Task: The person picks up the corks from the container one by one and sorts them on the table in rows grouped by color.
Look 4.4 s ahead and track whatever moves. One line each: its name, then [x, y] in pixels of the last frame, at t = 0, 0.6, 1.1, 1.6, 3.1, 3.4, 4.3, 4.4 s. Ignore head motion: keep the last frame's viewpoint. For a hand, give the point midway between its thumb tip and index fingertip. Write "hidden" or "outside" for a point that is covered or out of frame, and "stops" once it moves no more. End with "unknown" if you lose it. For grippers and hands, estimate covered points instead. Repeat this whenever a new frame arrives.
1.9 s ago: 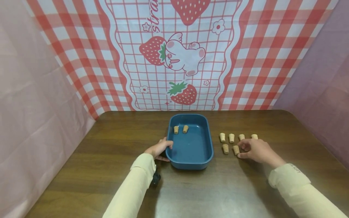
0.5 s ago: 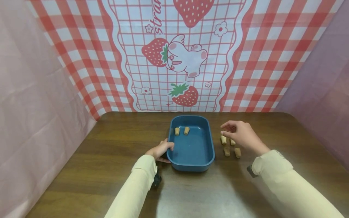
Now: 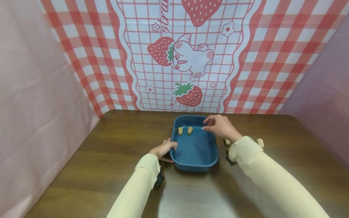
brown cork: [190, 130] [190, 130] [188, 132] [188, 132] [251, 148] [253, 153] stops
right hand: [207, 126] [192, 126] [192, 129] [192, 130] [252, 148] [254, 153] stops

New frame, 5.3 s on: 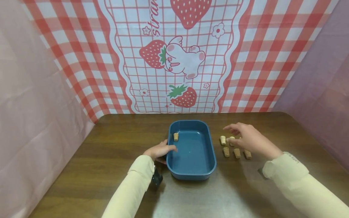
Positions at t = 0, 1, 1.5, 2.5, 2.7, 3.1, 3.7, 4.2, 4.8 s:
brown cork: [176, 137] [176, 137] [176, 137] [181, 128] [190, 124] [213, 124] [251, 142] [259, 151] [259, 152]
right hand: [228, 136] [184, 129] [179, 134] [184, 128] [192, 124] [216, 124] [252, 142] [263, 150] [262, 151]

